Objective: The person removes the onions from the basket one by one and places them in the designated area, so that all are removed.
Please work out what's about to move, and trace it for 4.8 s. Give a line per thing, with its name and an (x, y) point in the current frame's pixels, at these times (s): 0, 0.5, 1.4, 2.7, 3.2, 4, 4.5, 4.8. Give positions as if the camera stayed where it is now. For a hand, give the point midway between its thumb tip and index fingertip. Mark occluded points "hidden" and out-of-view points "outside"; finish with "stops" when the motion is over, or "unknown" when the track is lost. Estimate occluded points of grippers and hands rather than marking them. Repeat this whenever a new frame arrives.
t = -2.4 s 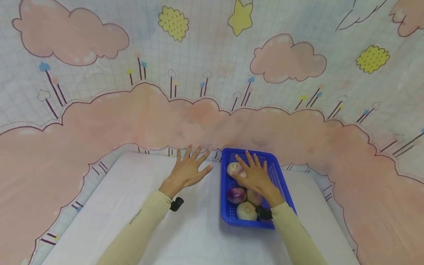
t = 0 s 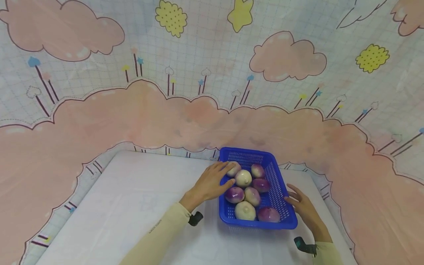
purple and white onion: (235, 194) (235, 194) (236, 194) (239, 192) (238, 182) (219, 166) (207, 167) (205, 169)
left hand: (230, 172) (240, 178) (241, 189) (240, 190) (236, 182) (214, 167) (201, 168) (198, 170)

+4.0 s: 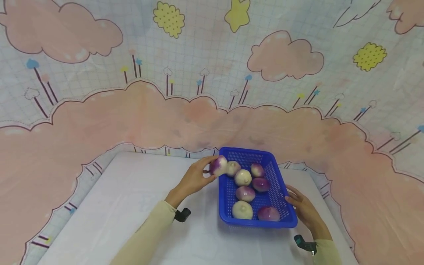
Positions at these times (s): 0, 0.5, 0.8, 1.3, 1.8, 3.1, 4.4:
purple and white onion: (218, 166) (206, 166) (204, 169) (204, 174) (200, 174) (194, 173) (194, 173)
left hand: (213, 167) (200, 168) (197, 170) (199, 173) (192, 174) (195, 164) (232, 168)

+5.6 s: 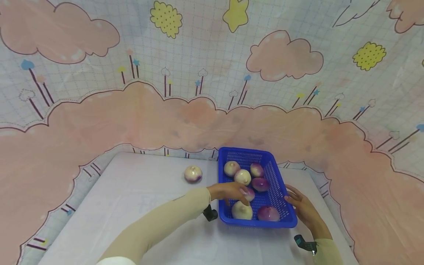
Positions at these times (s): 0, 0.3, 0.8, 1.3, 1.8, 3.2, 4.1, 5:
large cream-white onion: (242, 211) (242, 211) (242, 211) (248, 210) (252, 203) (222, 177) (187, 163) (174, 166)
left hand: (244, 199) (244, 205) (243, 211) (248, 210) (251, 203) (220, 176) (186, 162) (172, 164)

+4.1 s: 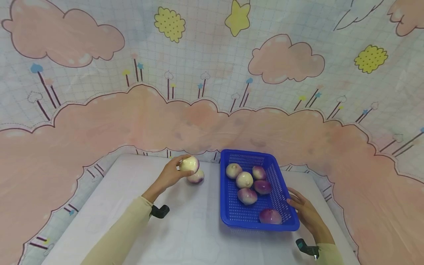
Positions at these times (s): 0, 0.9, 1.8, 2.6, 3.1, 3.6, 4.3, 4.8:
large cream-white onion: (189, 165) (176, 167) (178, 172) stops
left hand: (188, 164) (174, 166) (176, 168) (177, 166) (186, 167) (198, 169) (226, 168) (244, 173)

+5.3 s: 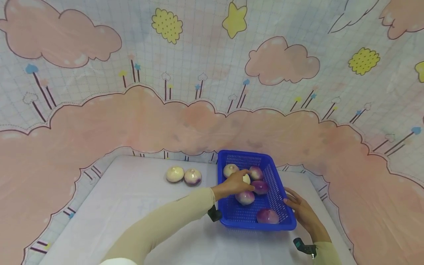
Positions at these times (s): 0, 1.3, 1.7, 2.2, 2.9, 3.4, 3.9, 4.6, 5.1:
pink-purple and white onion: (245, 197) (245, 196) (247, 195) (252, 189) (253, 178) (242, 173) (227, 171) (206, 175) (199, 182)
left hand: (248, 181) (245, 194) (246, 192) (249, 185) (249, 175) (237, 170) (222, 168) (202, 174) (193, 180)

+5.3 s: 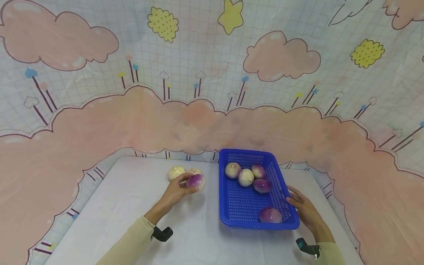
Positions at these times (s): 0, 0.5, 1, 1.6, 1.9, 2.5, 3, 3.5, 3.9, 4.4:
pink-purple and white onion: (195, 183) (191, 189) (191, 192) (190, 193) (190, 199) stops
left hand: (191, 181) (187, 186) (187, 190) (185, 188) (183, 185) (191, 177) (215, 173) (239, 171) (256, 177) (265, 186)

